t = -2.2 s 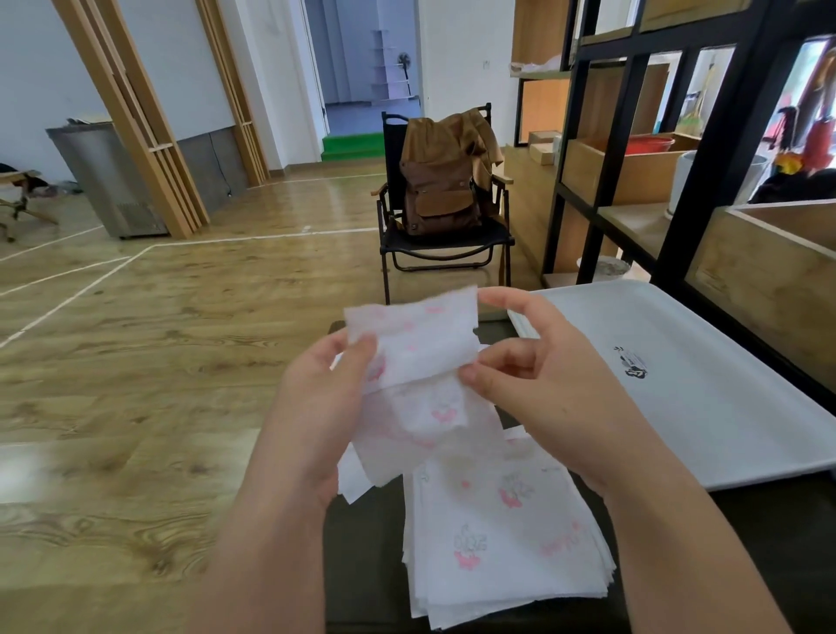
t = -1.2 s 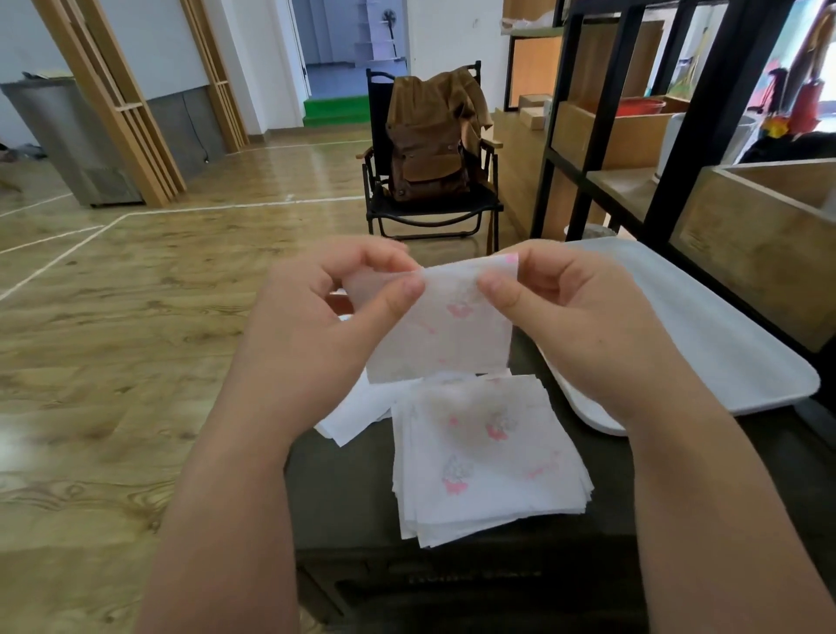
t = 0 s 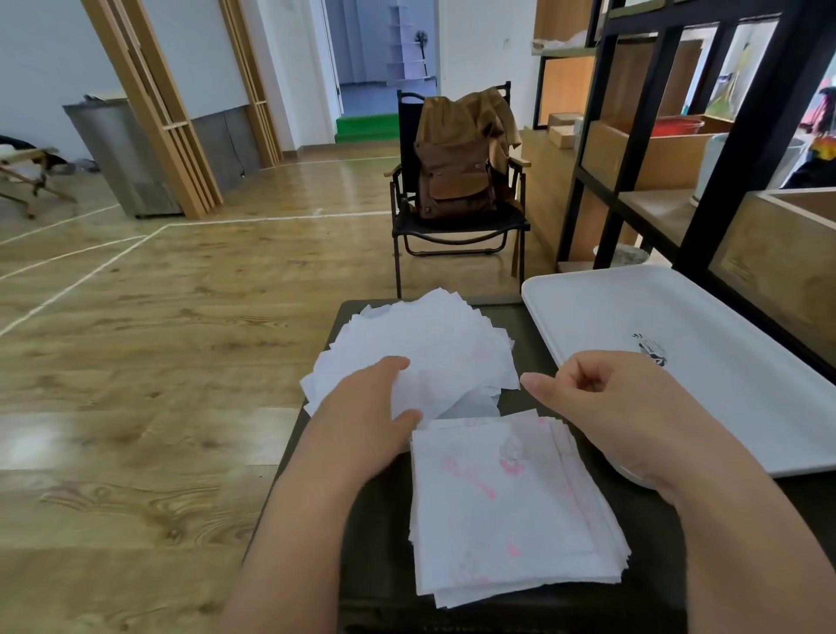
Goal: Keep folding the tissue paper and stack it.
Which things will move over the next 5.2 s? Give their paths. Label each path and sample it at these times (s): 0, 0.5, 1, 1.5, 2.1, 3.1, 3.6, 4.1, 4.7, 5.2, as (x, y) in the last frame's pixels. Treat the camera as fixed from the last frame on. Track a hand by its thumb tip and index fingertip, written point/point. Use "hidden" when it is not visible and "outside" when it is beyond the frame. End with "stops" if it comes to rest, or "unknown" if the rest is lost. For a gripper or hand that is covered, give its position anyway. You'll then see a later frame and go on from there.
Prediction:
white tissue: (421, 359) (425, 373) (436, 343) (461, 383) (516, 450) (504, 497) stops
left hand: (414, 404)/(406, 351) (397, 364)/(402, 376) (372, 282)/(399, 293) (428, 338)/(438, 318) (459, 355)/(437, 364) (377, 387)/(372, 385) (411, 396)/(425, 372) (421, 424)/(415, 391) (409, 387)/(412, 373) (432, 390)/(433, 394)
right hand: (523, 368)/(566, 409) (519, 368)/(558, 409) (490, 326)/(503, 280) (495, 355)/(493, 328) (539, 330)/(526, 357) (508, 427)/(531, 428) (511, 368)/(529, 384) (506, 370)/(523, 385) stops

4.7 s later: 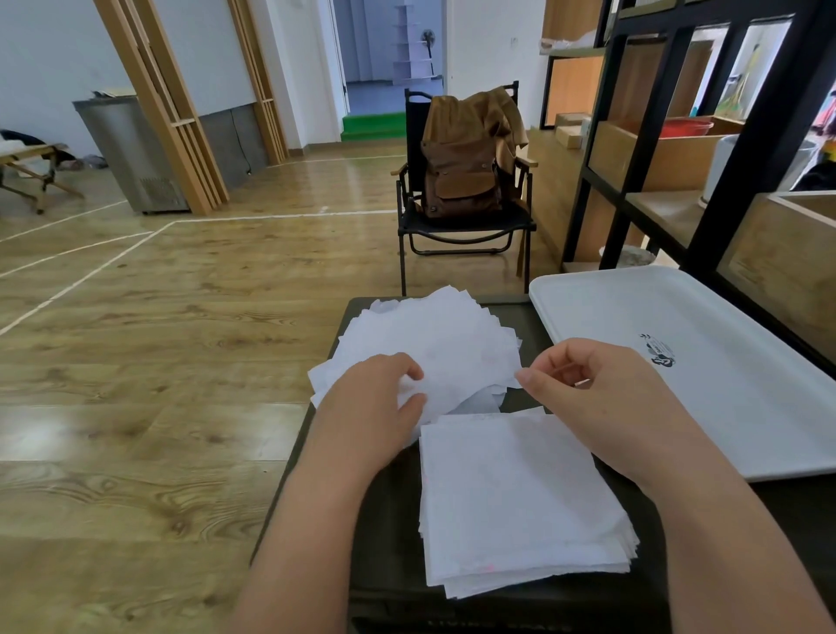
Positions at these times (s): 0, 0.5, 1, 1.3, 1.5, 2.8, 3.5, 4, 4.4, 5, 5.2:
pink-printed tissue: (431, 356) (432, 351) (433, 354) (434, 345) (443, 392) (516, 478) (519, 487) stops
pink-printed tissue: hidden hidden hidden hidden hidden hidden hidden hidden (440, 361) (436, 389) (435, 360)
left hand: (418, 384)/(420, 370) (440, 388)/(440, 391) (415, 334)/(420, 349) (393, 283)/(418, 286) (403, 294)/(405, 302) (464, 425)/(446, 447) (432, 409)/(424, 361) (420, 382)/(430, 392) (424, 373)/(441, 365) (429, 353)/(436, 367) (392, 315)/(409, 329)
right hand: (516, 368)/(530, 383) (515, 368)/(529, 383) (520, 360)/(532, 377) (502, 337)/(513, 303) (499, 337)/(532, 270) (532, 422)/(545, 439) (530, 356)/(541, 368) (528, 353)/(536, 370) (528, 352)/(533, 369) (531, 350)/(536, 367) (534, 348)/(539, 364)

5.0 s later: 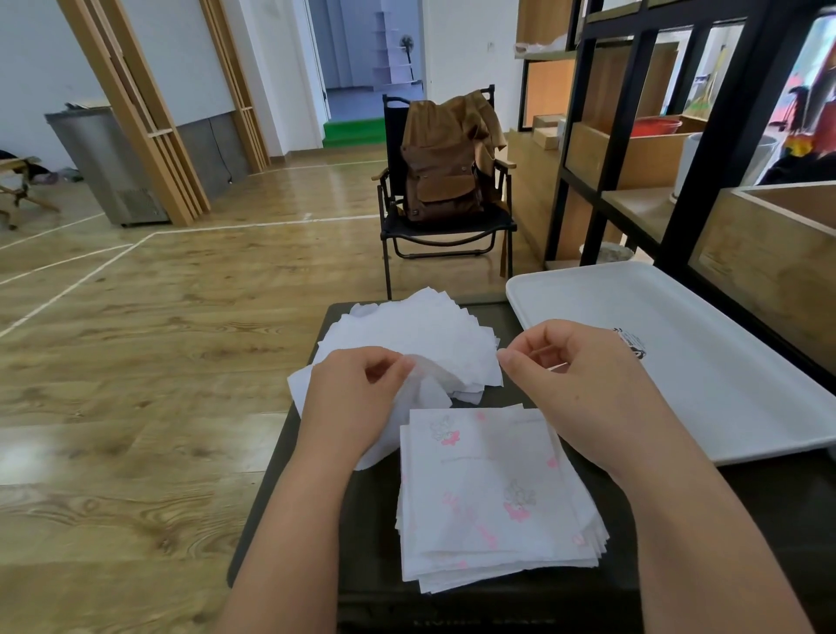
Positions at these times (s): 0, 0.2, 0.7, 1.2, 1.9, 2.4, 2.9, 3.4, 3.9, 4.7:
pink-printed tissue: (411, 390) (408, 361) (389, 340) (417, 357) (487, 363) (493, 481) (489, 491) stops
white tissue: hidden hidden hidden hidden hidden (383, 371) (380, 405) (390, 372) (407, 408) (469, 379)
left hand: (405, 354)/(413, 368) (366, 319)/(383, 332) (336, 287)/(347, 277) (361, 273)/(380, 246) (404, 294)/(429, 293) (409, 396)/(417, 390) (364, 412)/(341, 396) (351, 337)/(360, 334) (386, 323)/(393, 308) (398, 309)/(394, 287)
right hand: (501, 347)/(506, 364) (504, 346)/(509, 360) (467, 351)/(471, 317) (479, 323)/(472, 330) (546, 272)/(525, 299) (515, 398)/(532, 416) (489, 360)/(501, 382) (494, 342)/(494, 358) (458, 344)/(447, 334) (493, 309)/(512, 258)

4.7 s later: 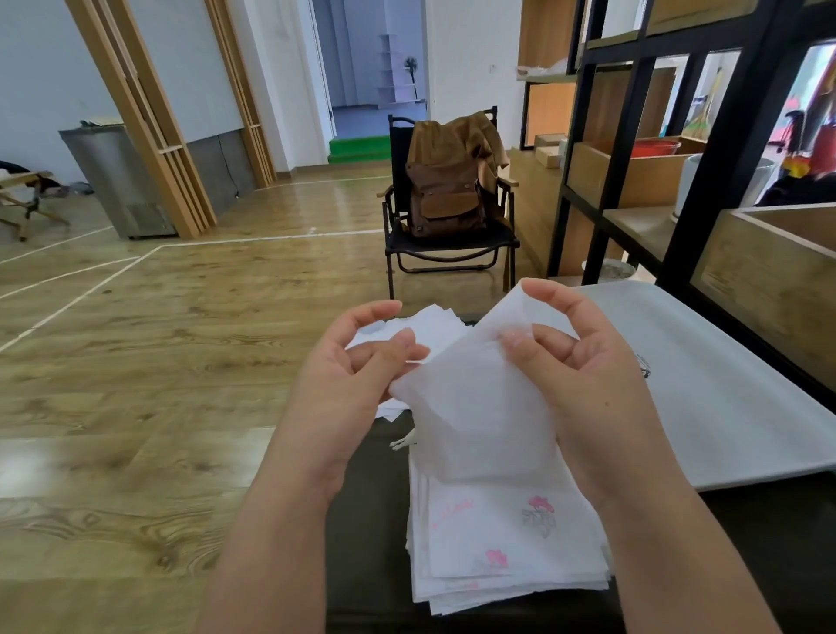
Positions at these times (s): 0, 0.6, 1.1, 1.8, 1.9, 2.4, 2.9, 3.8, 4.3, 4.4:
white tissue: (481, 399) (451, 385) (463, 391) (508, 478) (507, 506) stops
white tissue: hidden hidden hidden hidden (472, 423) (450, 417) (400, 364) (462, 358) (447, 380) (446, 396)
left hand: (410, 329)/(406, 307) (414, 342)/(413, 281) (423, 355)/(428, 351) (474, 428)/(475, 388) (473, 453)/(471, 415) (406, 433)/(430, 414) (379, 369)/(403, 333) (436, 370)/(436, 332) (421, 357)/(423, 355) (423, 354)/(423, 359)
right hand: (503, 330)/(522, 281) (491, 359)/(490, 316) (502, 345)/(508, 350) (518, 435)/(519, 459) (518, 461)/(538, 488) (511, 417)/(542, 400) (477, 386)/(497, 321) (505, 347)/(489, 328) (458, 384)/(462, 344) (461, 383)/(459, 346)

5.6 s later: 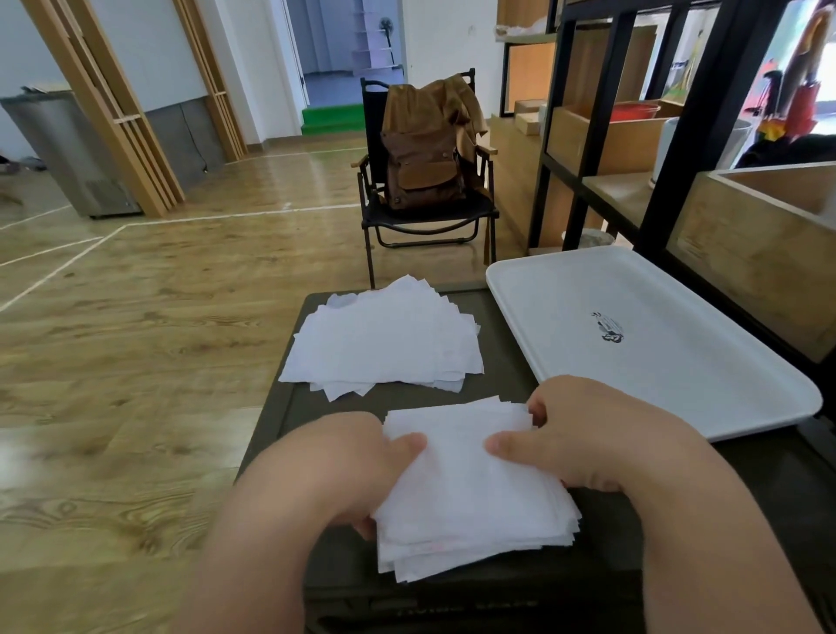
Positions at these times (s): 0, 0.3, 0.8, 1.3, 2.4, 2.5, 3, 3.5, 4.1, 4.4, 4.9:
white tissue: (470, 473) (467, 450) (459, 446) (459, 446) (459, 446) (459, 446) (459, 446) hidden hidden hidden hidden
white tissue: hidden hidden (385, 333) (383, 338) (409, 338) (411, 339) (425, 315) (459, 452) stops
left hand: (416, 424)/(386, 483) (417, 413)/(384, 449) (400, 389)/(394, 333) (386, 372)/(396, 372) (371, 286)/(380, 267) (382, 311)/(389, 279) (384, 287)/(378, 279) (413, 395)/(402, 366) (376, 382)/(393, 364) (381, 386)/(393, 373) (379, 384)/(392, 394)
right hand: (483, 433)/(536, 436) (483, 415)/(532, 423) (505, 327)/(525, 338) (492, 314)/(499, 329) (459, 312)/(476, 244) (451, 318)/(448, 274) (477, 290)/(480, 289) (488, 397)/(510, 418) (486, 330)/(504, 363) (482, 327)/(500, 365) (481, 324)/(498, 365)

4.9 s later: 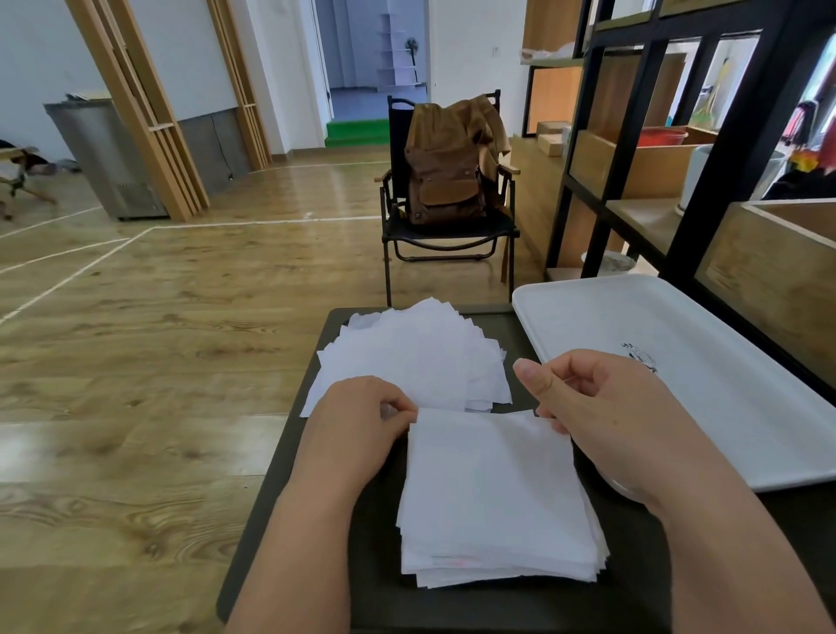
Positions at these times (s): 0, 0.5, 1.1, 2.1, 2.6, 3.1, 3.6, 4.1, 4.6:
white tissue: (402, 366) (400, 332) (454, 413) (489, 393) (486, 483) stops
white tissue: hidden hidden hidden hidden (425, 355) (425, 355) (422, 357) (351, 300) (469, 360)
left hand: (404, 406)/(417, 418) (331, 279)/(349, 284) (396, 298)/(410, 285) (419, 305)/(419, 332) (417, 378)/(391, 374) (403, 393)/(408, 360) (405, 391)/(432, 364) (315, 278)/(340, 289) (381, 284)/(366, 243)
right hand: (520, 356)/(533, 398) (502, 353)/(500, 321) (503, 341)/(510, 292) (563, 320)/(532, 341) (516, 426)/(538, 438) (529, 386)/(549, 404) (524, 379)/(538, 398) (506, 346)/(515, 343) (517, 322)/(557, 250)

